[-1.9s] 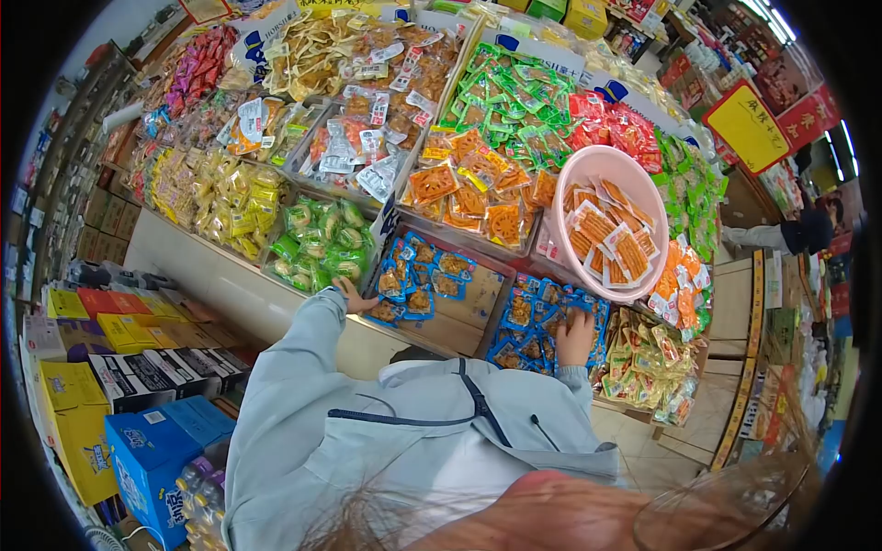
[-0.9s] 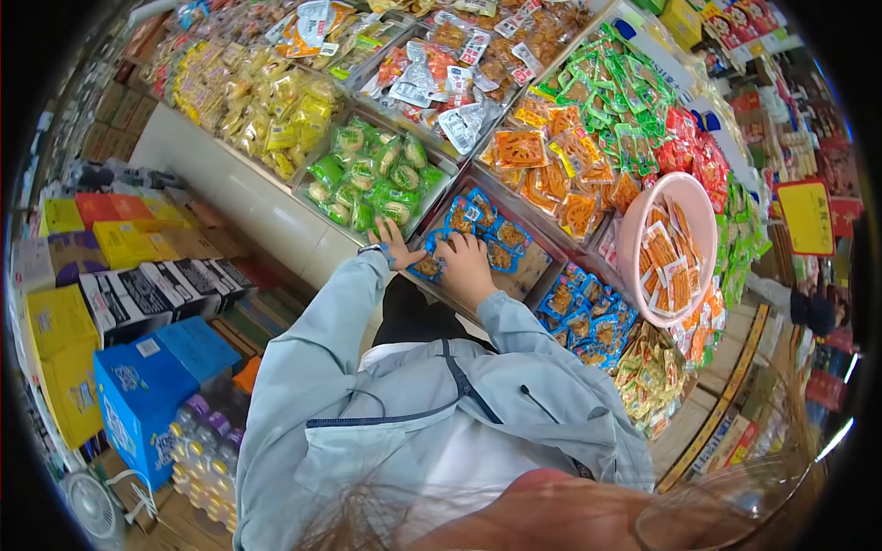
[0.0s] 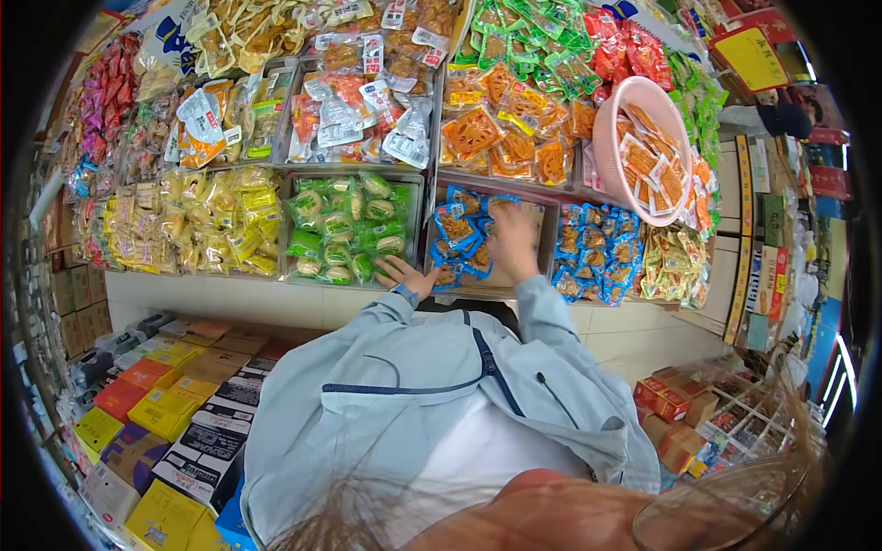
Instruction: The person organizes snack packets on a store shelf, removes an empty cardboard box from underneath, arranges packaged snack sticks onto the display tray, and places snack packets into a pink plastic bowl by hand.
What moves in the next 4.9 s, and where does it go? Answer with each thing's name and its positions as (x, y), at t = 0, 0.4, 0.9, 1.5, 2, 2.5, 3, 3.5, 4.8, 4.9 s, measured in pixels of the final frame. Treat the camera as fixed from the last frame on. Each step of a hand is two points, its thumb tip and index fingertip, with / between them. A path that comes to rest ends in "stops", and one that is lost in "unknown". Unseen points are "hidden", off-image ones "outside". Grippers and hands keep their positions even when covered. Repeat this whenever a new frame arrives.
blue snack packet: (445, 248) (445, 248) (445, 248) (453, 245) (591, 264) hidden hidden hidden hidden hidden
right hand: (493, 239)/(494, 209) (467, 234)/(463, 212) (595, 229)/(600, 231) (465, 253)/(464, 235) (596, 265)/(602, 264) (594, 274)/(609, 266) (589, 294)/(611, 299) (581, 291)/(598, 285) stops

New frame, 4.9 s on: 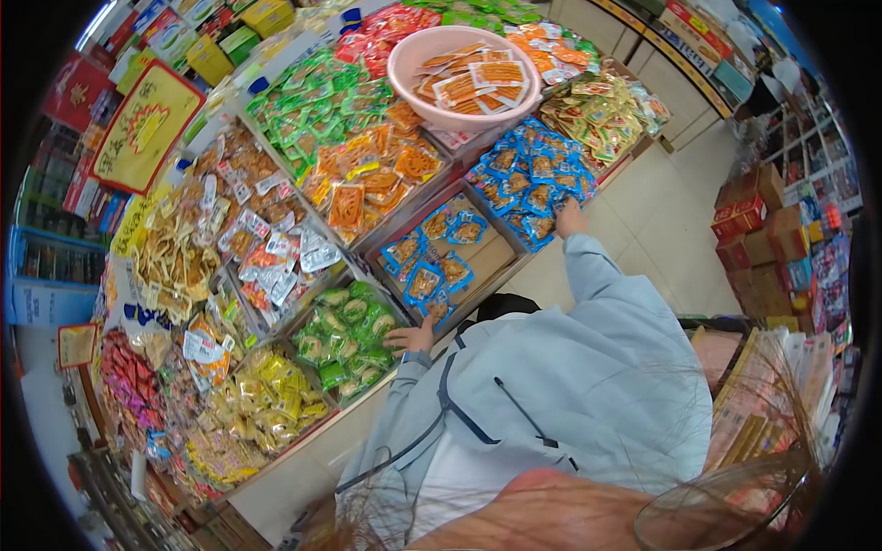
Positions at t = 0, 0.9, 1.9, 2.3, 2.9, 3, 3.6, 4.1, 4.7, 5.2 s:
blue snack packet: (423, 284) (423, 284) (419, 286) (421, 296) (523, 188) hidden hidden hidden hidden hidden
blue snack packet: (438, 309) (438, 309) (438, 309) (438, 309) (438, 309) (438, 309) (432, 314) (505, 192) hidden hidden
left hand: (429, 312)/(385, 336) (422, 312)/(385, 336) (428, 313)/(388, 333) (433, 313)/(397, 327) (428, 312)/(403, 320) (430, 313)/(407, 319) (434, 322)/(418, 321) (432, 318)/(387, 335) stops
right hand: (557, 212)/(568, 199) (457, 275)/(447, 262) (437, 311)/(426, 287) (428, 299)/(422, 293) (521, 183)/(515, 174) (506, 202)/(499, 196) (438, 322)/(437, 313) (504, 184)/(501, 184) (467, 246)/(461, 223) (470, 230)/(473, 223)

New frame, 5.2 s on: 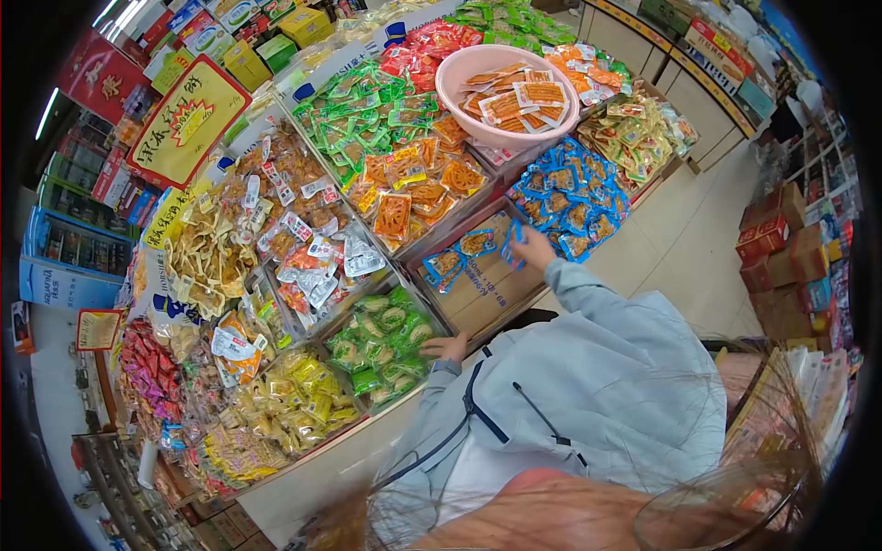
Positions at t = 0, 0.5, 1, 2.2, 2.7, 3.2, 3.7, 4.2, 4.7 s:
blue snack packet: (514, 244) (528, 206) hidden hidden hidden hidden hidden hidden hidden
blue snack packet: (444, 264) (444, 264) (444, 264) (444, 264) (447, 263) (491, 261) (570, 170) hidden hidden
right hand: (511, 244)/(514, 238) (521, 219)/(519, 218) (484, 263)/(472, 239) (466, 289)/(453, 267) (463, 276)/(447, 265) (498, 259)/(497, 253) (555, 185)/(555, 187) (493, 231)/(490, 226) (468, 295)/(456, 279)

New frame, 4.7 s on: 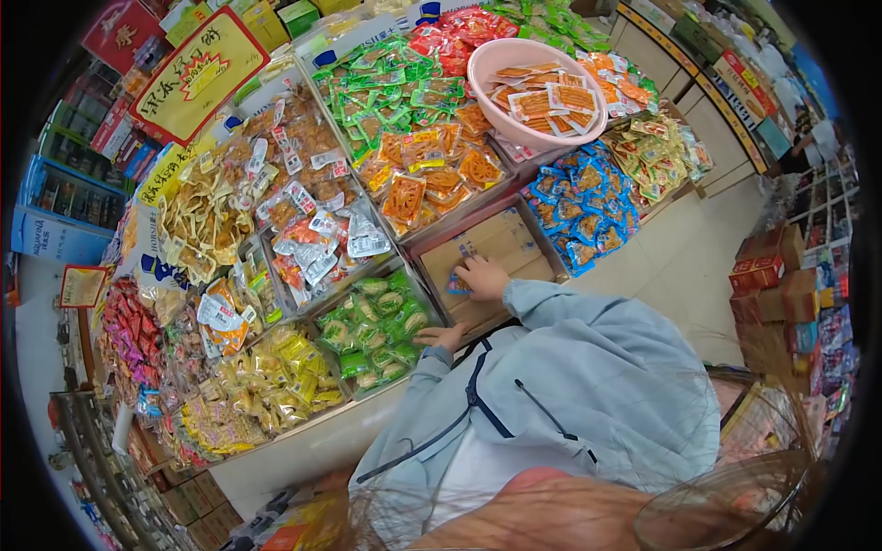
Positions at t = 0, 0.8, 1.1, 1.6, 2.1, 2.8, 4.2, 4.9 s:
blue snack packet: (462, 280) (585, 177) (583, 205) hidden hidden hidden hidden hidden
left hand: (470, 322)/(416, 336) (467, 322)/(415, 336) (470, 322)/(416, 335) (465, 330)/(416, 332) (464, 324)/(412, 338) (596, 258)/(576, 226) (568, 252)/(544, 224) (575, 107)/(553, 73)
right hand: (471, 290)/(461, 271) (580, 184)/(589, 177) (588, 215)/(587, 203) (580, 176)/(597, 159) (583, 164)/(586, 143) (607, 158)/(612, 155) (648, 205)/(649, 205) (621, 214)/(622, 212)

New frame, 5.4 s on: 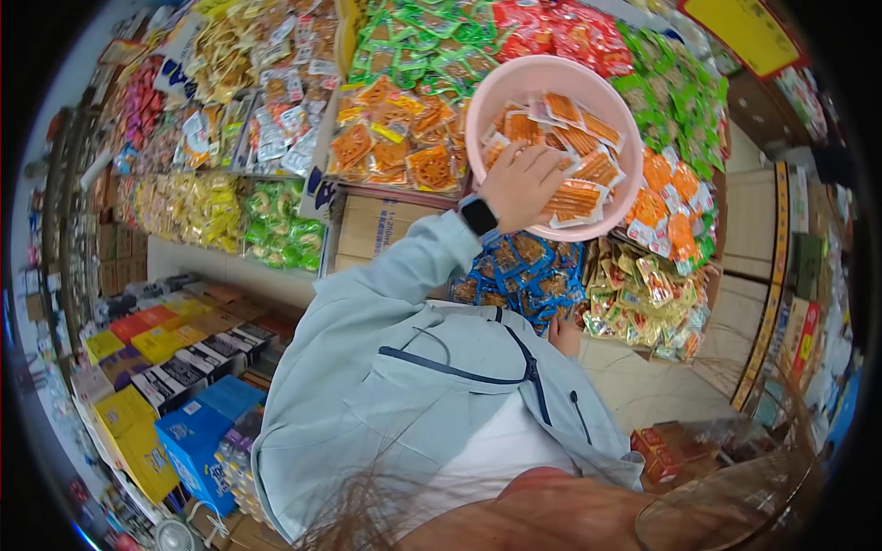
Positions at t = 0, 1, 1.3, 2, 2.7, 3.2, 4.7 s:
clear packet of orange snack sticks: (569, 198) (358, 215) stops
clear packet of orange snack sticks: hidden (591, 177) (593, 176) (593, 172) (516, 225) (349, 257) (349, 257)
clear packet of orange snack sticks: hidden hidden hidden hidden hidden (563, 190) (403, 243)
left hand: (547, 210)/(558, 174) (390, 240)/(366, 217) (395, 255)/(379, 232) (406, 289)/(392, 264) (398, 291)/(381, 266) (362, 299)/(333, 286) (376, 319)/(360, 297)
right hand: (551, 318)/(554, 327) (543, 313)/(543, 327) (585, 202)/(609, 181) (601, 187)/(602, 178) (584, 265)/(547, 220) (375, 264)/(381, 260) (416, 262)/(416, 257)

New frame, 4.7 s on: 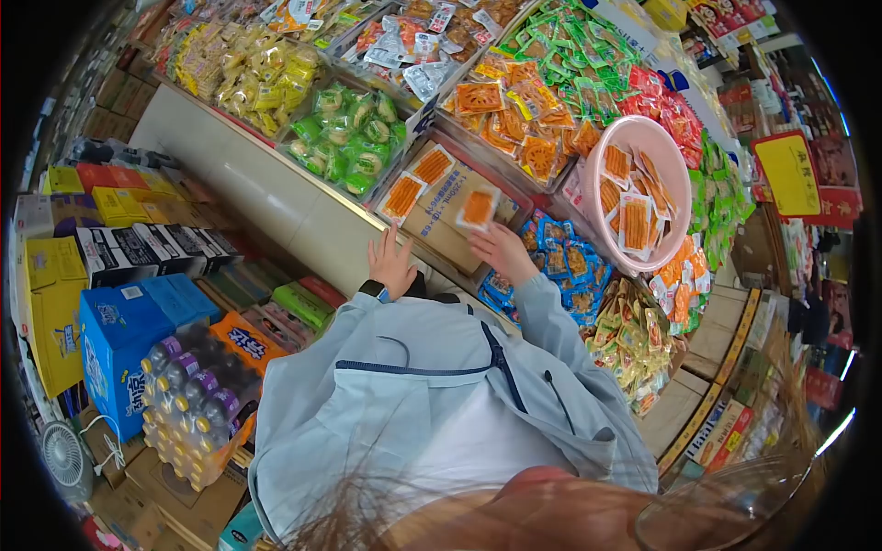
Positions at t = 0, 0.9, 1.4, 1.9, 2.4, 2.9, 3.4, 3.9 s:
clear packet of orange snack sticks: (477, 207) (458, 183) stops
clear packet of orange snack sticks: (634, 225) (633, 219) (617, 242) (481, 244) (437, 213) (429, 213) stops
clear packet of orange snack sticks: hidden hidden hidden (646, 227) (646, 227) (649, 222) (674, 231) (503, 217)
left hand: (414, 269)/(410, 239) (451, 233)/(456, 198) (453, 234)/(446, 197) (445, 208)/(434, 182) (462, 239)/(463, 206) (440, 233)/(449, 210) (440, 233)/(450, 211) (434, 231)/(442, 208)
right hand: (492, 229)/(486, 225) (631, 227)/(655, 224) (621, 251)/(625, 235) (487, 240)/(480, 241) (536, 224)/(525, 216) (634, 230)/(665, 222) (662, 242)/(682, 227) (501, 232)/(503, 211)

